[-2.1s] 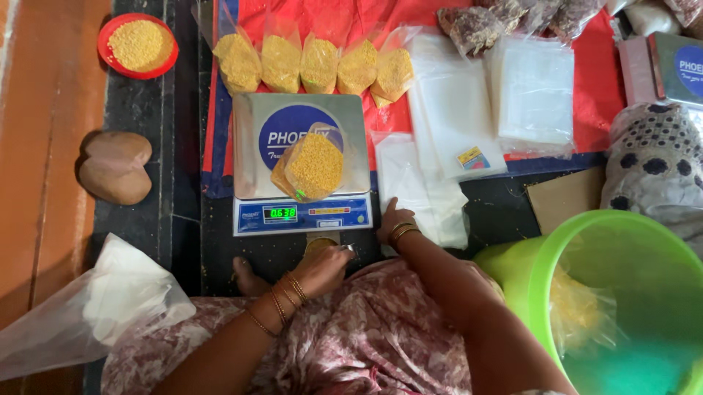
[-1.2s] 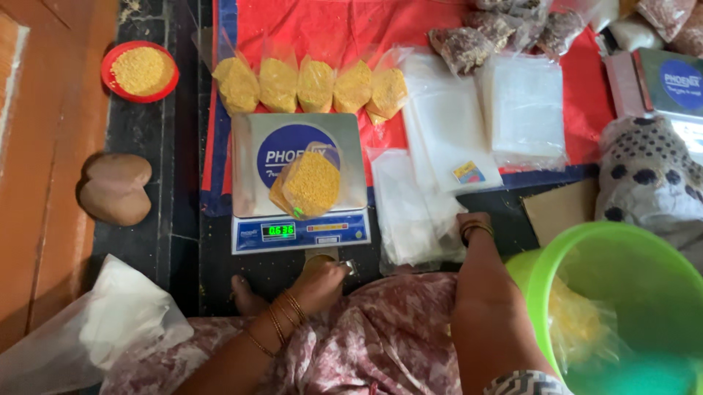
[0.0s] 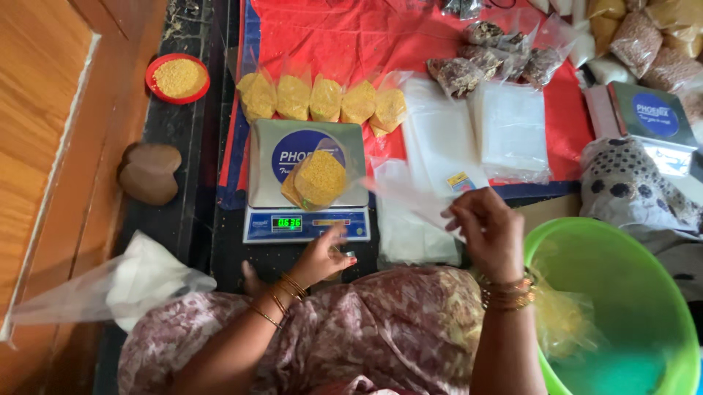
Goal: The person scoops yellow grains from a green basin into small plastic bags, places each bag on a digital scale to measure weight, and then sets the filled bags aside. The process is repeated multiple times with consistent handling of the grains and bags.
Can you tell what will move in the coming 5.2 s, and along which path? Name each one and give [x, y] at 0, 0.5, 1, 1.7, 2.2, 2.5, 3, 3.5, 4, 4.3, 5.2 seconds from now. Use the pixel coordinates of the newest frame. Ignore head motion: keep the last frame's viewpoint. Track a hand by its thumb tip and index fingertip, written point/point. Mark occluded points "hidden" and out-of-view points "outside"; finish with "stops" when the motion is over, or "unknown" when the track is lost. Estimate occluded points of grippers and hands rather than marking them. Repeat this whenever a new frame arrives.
clear plastic bag, lightly filled: [412, 202] [369, 265] [299, 268] [230, 295] [234, 266] [290, 281] [309, 278] [313, 274] [315, 278] [305, 276] [301, 269]
small steel measuring cup: hidden [326, 284] [326, 284] [327, 270] [379, 263] [364, 266] stops
left hand: [352, 258]/[343, 224] [318, 263]/[316, 263] [253, 269]/[262, 265] [230, 279]/[231, 265] [234, 236]/[234, 217] [266, 260]/[263, 252] [296, 277]/[302, 254] [297, 266]/[303, 239] [293, 260]/[302, 240] [299, 267]/[303, 242] [299, 278]/[309, 243]
right hand: [462, 208]/[464, 207] [444, 216]/[453, 192] [486, 198]/[482, 191] [347, 250]/[345, 235] [385, 247]/[386, 234] [377, 193]/[375, 184] [312, 190]/[324, 164] [325, 155]/[321, 164] [332, 173]/[333, 183] [313, 246]/[309, 247] [310, 191]/[321, 164]

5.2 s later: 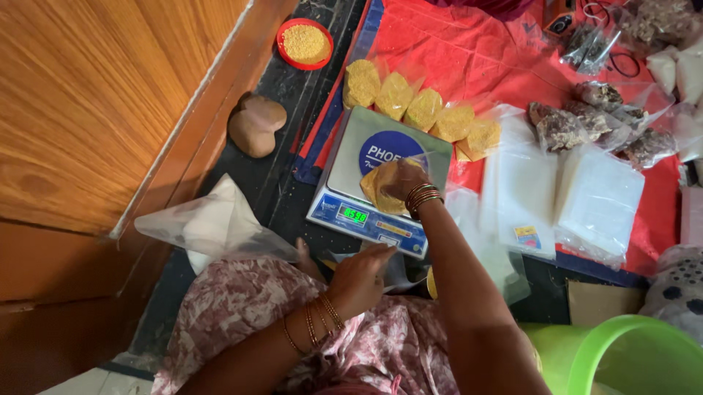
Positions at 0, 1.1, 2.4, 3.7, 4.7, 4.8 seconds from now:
clear plastic bag, lightly filled: [393, 271] [381, 277] [386, 263] [359, 263] [387, 271] [387, 270]
left hand: [373, 275]/[394, 244] [376, 283]/[386, 246] [378, 275]/[372, 225] [386, 294]/[395, 245] [389, 275]/[385, 231] [390, 277]/[386, 232]
right hand: [383, 189]/[400, 166] [392, 252]/[387, 249] [415, 165]/[409, 170] [396, 283]/[398, 264] [420, 193]/[420, 189] [428, 195]/[426, 192]

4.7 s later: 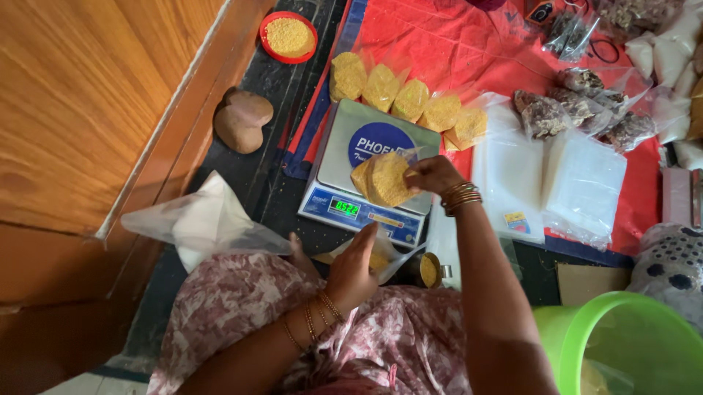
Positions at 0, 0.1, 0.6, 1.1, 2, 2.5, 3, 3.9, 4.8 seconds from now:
clear bag of yellow grains: [386, 179] [386, 179] [386, 179] [386, 179] [436, 192] [464, 156] stops
clear plastic bag, lightly filled: [377, 260] [378, 258] [357, 251] [376, 261] [372, 264] [376, 264] [375, 261] [348, 255] [359, 275]
clear bag of yellow grains: hidden hidden hidden hidden hidden hidden hidden [569, 360] [700, 361]
left hand: [379, 264]/[373, 221] [380, 267]/[374, 222] [373, 275]/[378, 228] [371, 274]/[375, 227] [375, 264]/[380, 218] [380, 262]/[389, 216] [380, 263]/[387, 219] [354, 268]/[371, 251] [398, 244]/[403, 210]
right hand: [407, 183]/[407, 179] [415, 185]/[413, 182] [386, 261]/[381, 249] [397, 245]/[390, 232] [473, 165]/[472, 170] [485, 157]/[481, 148] [420, 229]/[413, 227] [574, 364]/[574, 360] outside

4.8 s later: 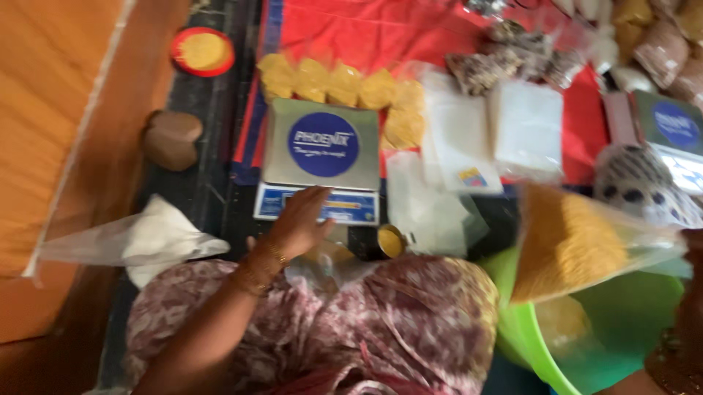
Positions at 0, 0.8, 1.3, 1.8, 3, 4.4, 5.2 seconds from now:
clear plastic bag, lightly filled: [327, 263] [327, 263] [327, 263] [327, 263] [314, 263] [327, 231] [326, 222]
clear bag of yellow grains: [571, 244] [317, 141] [318, 151] [319, 150] [291, 162] stops
left hand: [333, 219]/[330, 186] [305, 170]/[295, 130] [304, 188]/[291, 148] [302, 176]/[289, 142] [285, 283]/[288, 277] [292, 233]/[293, 201] [294, 225]/[296, 197]
right hand: [646, 231]/[639, 230] [334, 174]/[320, 163] [346, 165]/[344, 151] [349, 159]/[346, 153] [344, 267]/[343, 259] [304, 164]/[305, 142] [317, 128]/[316, 135]

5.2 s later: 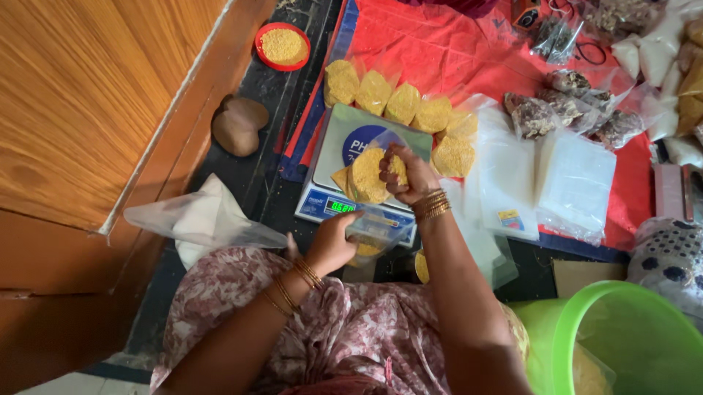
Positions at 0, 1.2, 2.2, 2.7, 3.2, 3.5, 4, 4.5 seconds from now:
right hand: [395, 150]/[393, 155] [361, 173]/[370, 160] [380, 197]/[371, 195] [371, 188]/[370, 174] [378, 204]/[375, 197] [375, 224]/[369, 221] [387, 200]/[383, 195] [405, 183]/[404, 178]

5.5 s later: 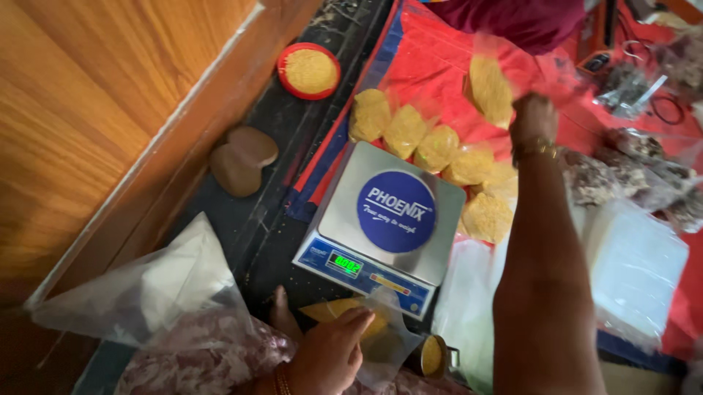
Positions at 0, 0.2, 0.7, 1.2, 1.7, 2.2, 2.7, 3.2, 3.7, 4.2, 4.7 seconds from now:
clear plastic bag, lightly filled: [373, 327] [376, 328] [381, 324] [380, 335] [373, 343] stops
clear bag of yellow grains: [491, 88] [469, 127] [481, 136] [481, 136] [481, 136] [481, 136] [481, 136] [481, 136] [481, 136] [481, 136] hidden
clear bag of yellow grains: outside outside outside outside outside outside outside [422, 276] [415, 244] [411, 238] [420, 244]
left hand: [356, 342]/[368, 310] [360, 346]/[373, 313] [363, 324]/[380, 304] [350, 362]/[377, 345] [341, 374]/[363, 362] [352, 354]/[374, 349] [386, 300]/[398, 267] [387, 284]/[388, 220] [382, 264]/[386, 218] [379, 277]/[378, 226] [384, 250]/[388, 212]
right hand: [522, 115]/[514, 110] [494, 169]/[495, 162] [454, 307]/[452, 296] outside outside outside outside [466, 273]/[461, 272] [464, 257]/[478, 240] [422, 253]/[427, 238] [457, 268]/[464, 246]

